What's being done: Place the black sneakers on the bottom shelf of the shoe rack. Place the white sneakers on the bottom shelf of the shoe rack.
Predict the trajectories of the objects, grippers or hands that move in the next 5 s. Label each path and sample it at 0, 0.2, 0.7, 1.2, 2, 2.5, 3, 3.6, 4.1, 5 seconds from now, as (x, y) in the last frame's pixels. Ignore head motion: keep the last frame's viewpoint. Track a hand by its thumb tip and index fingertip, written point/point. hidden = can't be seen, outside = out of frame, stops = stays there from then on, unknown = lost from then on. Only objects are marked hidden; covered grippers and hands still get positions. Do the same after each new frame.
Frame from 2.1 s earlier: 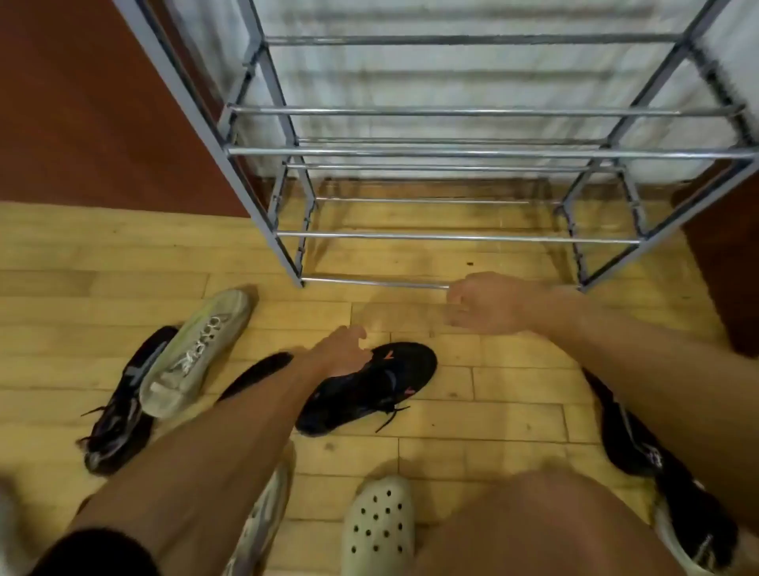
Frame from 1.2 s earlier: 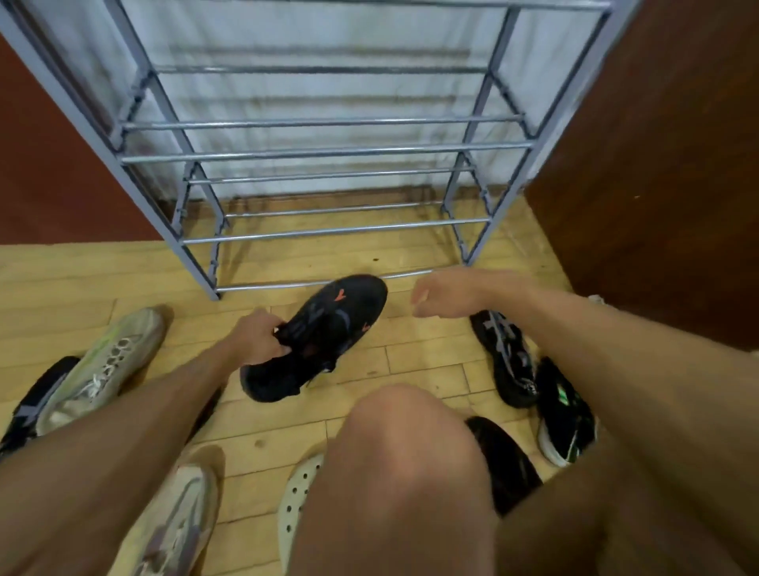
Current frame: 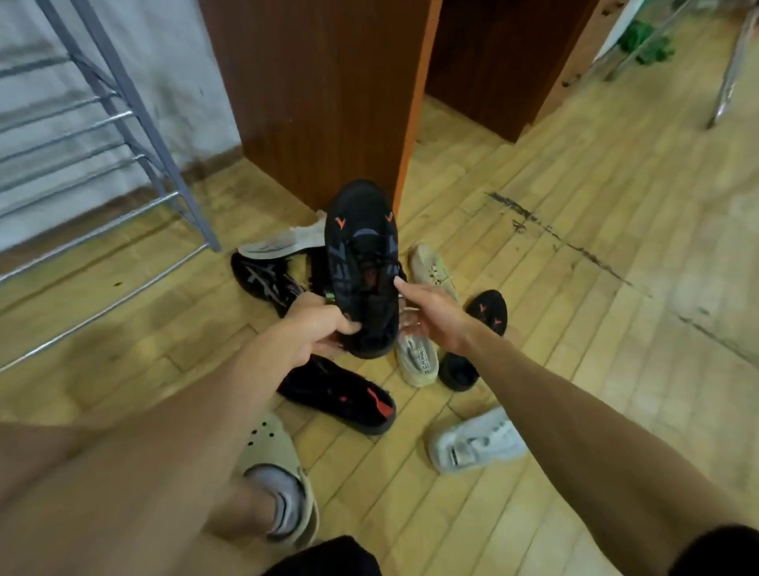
black sneaker with orange marks: (362, 267) (376, 301) (349, 315) (346, 299) (184, 310) (115, 264) (120, 244) (118, 242) (120, 253) (120, 253)
black sneaker with orange marks: (477, 335) (477, 335) (471, 337) (472, 319) (238, 295) (143, 234) (133, 211) (133, 240) stops
white sneaker with green heel stripe: (285, 241) (285, 241) (285, 241) (285, 241) (285, 241) (285, 241) (285, 241) (285, 241) (276, 247) outside
left hand: (359, 333)/(358, 318) (359, 354)/(358, 335) (335, 366)/(330, 347) (339, 350)/(333, 331) (198, 348)/(183, 339) (127, 286)/(112, 287) (126, 272)/(112, 266) (148, 259)/(145, 271) (200, 272)/(195, 278) outside
right hand: (391, 285)/(383, 300) (440, 351)/(443, 359) (451, 374)/(460, 378) (448, 348)/(459, 357) (286, 326)/(299, 316) (199, 264)/(208, 263) (185, 243)/(191, 242) (248, 244)/(247, 227) (283, 241)/(273, 245) outside

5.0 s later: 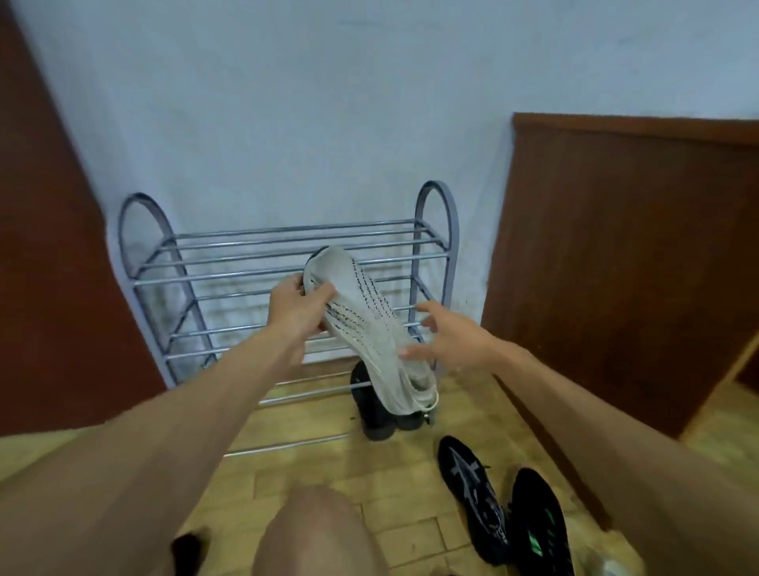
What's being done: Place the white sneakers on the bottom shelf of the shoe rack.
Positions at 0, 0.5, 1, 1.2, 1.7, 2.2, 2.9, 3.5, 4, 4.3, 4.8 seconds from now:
white sneaker with green heel stripe: (372, 333) (154, 250) outside outside outside outside outside (237, 525) (286, 439) (287, 409) (284, 406)
white sneaker with green heel stripe: hidden hidden hidden outside outside outside outside outside (231, 440) (245, 407) (246, 412)
left hand: (330, 292)/(333, 285) (58, 191)/(84, 226) outside outside outside outside outside outside (229, 476)/(226, 477) (237, 439)/(235, 440) (231, 436)/(234, 440)
right hand: (394, 356)/(411, 305) (209, 320)/(203, 296) outside outside/(28, 549) outside outside outside (252, 548)/(265, 524) (296, 457)/(298, 456) (301, 429)/(295, 420) (295, 426)/(289, 425)

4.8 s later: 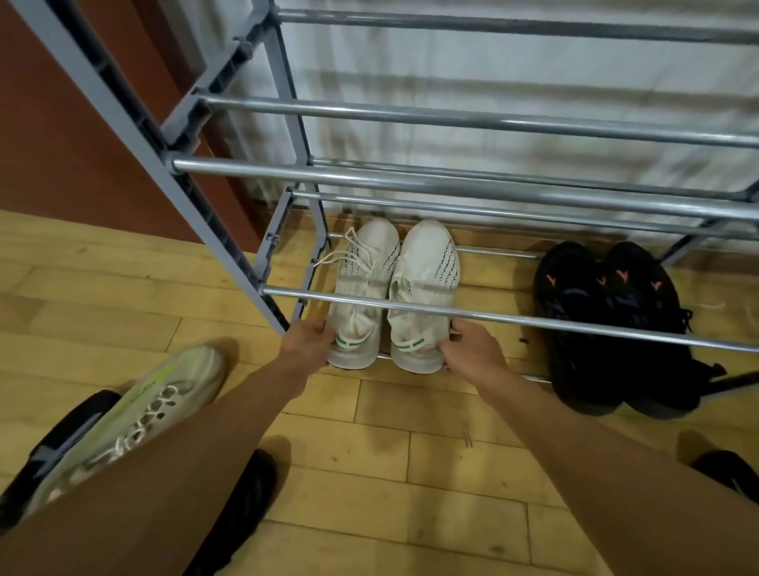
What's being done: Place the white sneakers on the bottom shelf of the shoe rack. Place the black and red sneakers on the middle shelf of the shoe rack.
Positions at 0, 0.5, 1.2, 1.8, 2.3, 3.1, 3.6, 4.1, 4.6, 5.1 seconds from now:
black sneaker with red tabs: (237, 508) (237, 508) (219, 506) (207, 499) hidden outside outside outside outside (716, 363)
left hand: (334, 326)/(338, 328) (240, 417)/(252, 415) outside outside unknown
right hand: (440, 344)/(427, 336) (361, 435)/(361, 415) outside outside unknown

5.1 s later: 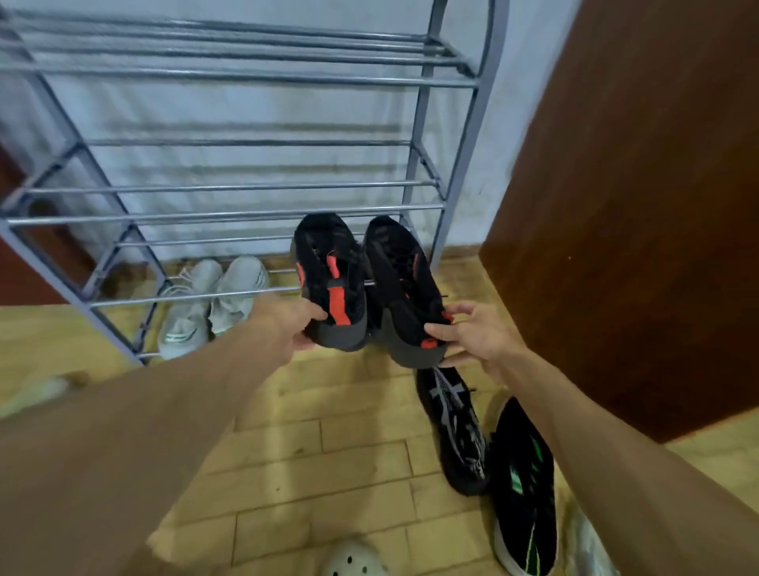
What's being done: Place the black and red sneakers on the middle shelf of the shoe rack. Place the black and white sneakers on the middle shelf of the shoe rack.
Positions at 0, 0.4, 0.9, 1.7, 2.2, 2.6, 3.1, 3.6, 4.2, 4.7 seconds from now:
black sneaker with red tabs: (331, 280) (338, 254) (334, 245) stops
black sneaker with red tabs: (403, 290) (389, 248) (382, 248) stops
black and white patterned sneaker: (453, 425) (453, 425) (453, 425) (447, 417) (441, 428) (420, 394) (397, 223) outside outside (60, 515)
left hand: (326, 318)/(320, 316) (328, 277)/(321, 264) (335, 264)/(332, 261) (417, 422)/(429, 423) (387, 417)/(394, 418) (395, 397)/(396, 398) (374, 314)/(372, 303) outside outside outside
right hand: (426, 333)/(434, 318) (399, 273)/(402, 271) (417, 286)/(418, 276) (469, 453)/(487, 456) (448, 451)/(478, 439) (442, 442)/(433, 435) (432, 330)/(431, 273) outside outside outside/(16, 536)

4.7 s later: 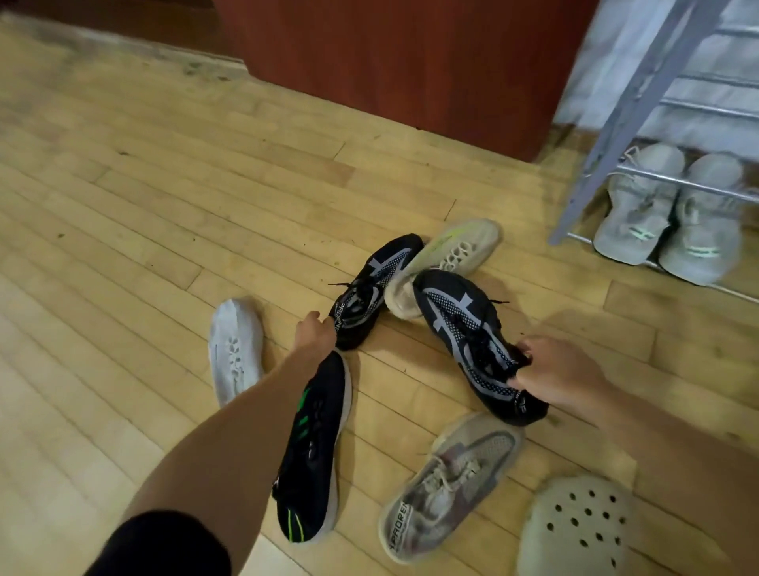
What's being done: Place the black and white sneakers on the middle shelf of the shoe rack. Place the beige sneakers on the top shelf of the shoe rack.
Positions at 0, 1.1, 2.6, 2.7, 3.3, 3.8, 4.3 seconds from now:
black and white patterned sneaker: (478, 346) (631, 349) outside outside outside stops
black and white patterned sneaker: (372, 291) (402, 257) (713, 130) (710, 134) (715, 125) stops
beige sneaker with purple panels: (451, 487) (451, 487) (451, 487) (451, 487) (451, 487) (460, 487) (467, 499)
left hand: (327, 318)/(318, 312) (371, 319)/(361, 315) (720, 144)/(707, 159) (719, 146)/(702, 162) (551, 324)/(523, 302) (421, 522)/(400, 490) (445, 553)/(439, 544)
right hand: (504, 384)/(511, 364) (703, 409)/(718, 366) outside outside (682, 327)/(662, 291) (564, 468)/(536, 421) (562, 479)/(544, 443)

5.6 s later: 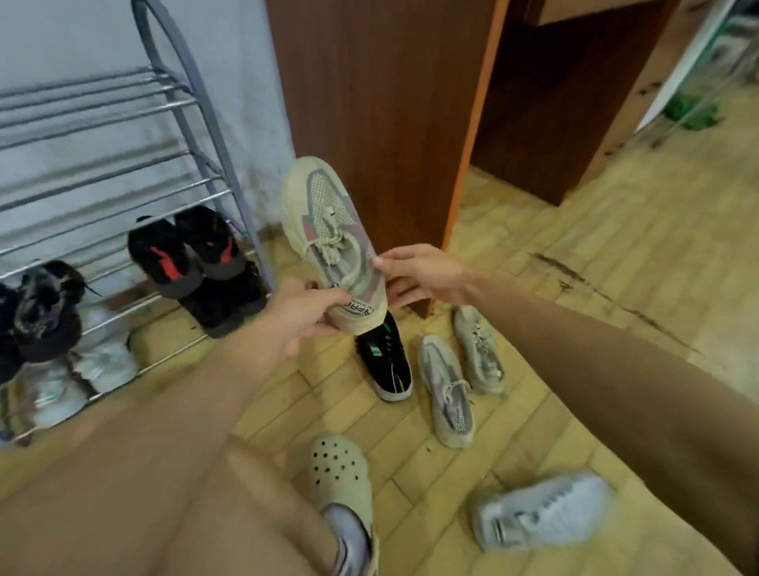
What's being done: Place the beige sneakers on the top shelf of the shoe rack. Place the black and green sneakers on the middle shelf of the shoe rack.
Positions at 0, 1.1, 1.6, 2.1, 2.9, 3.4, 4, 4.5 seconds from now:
beige sneaker with purple panels: (334, 245) (339, 303) (256, 278) (107, 269) (119, 198) (117, 196) (128, 204) (128, 204)
beige sneaker with purple panels: (446, 391) (445, 404) (399, 329) (216, 242) (169, 176) (175, 184) stops
left hand: (353, 300)/(342, 291) (355, 357)/(344, 338) (270, 323)/(254, 315) (112, 311)/(97, 309) (108, 199)/(100, 207) (100, 209)/(107, 210) (330, 314)/(328, 314) (327, 331)/(330, 329)
right hand: (369, 265)/(370, 270) (451, 444)/(467, 439) (419, 366)/(439, 363) (242, 278)/(255, 272) (170, 180)/(189, 187) (194, 179)/(210, 194) (373, 314)/(377, 314) (382, 380)/(408, 374)

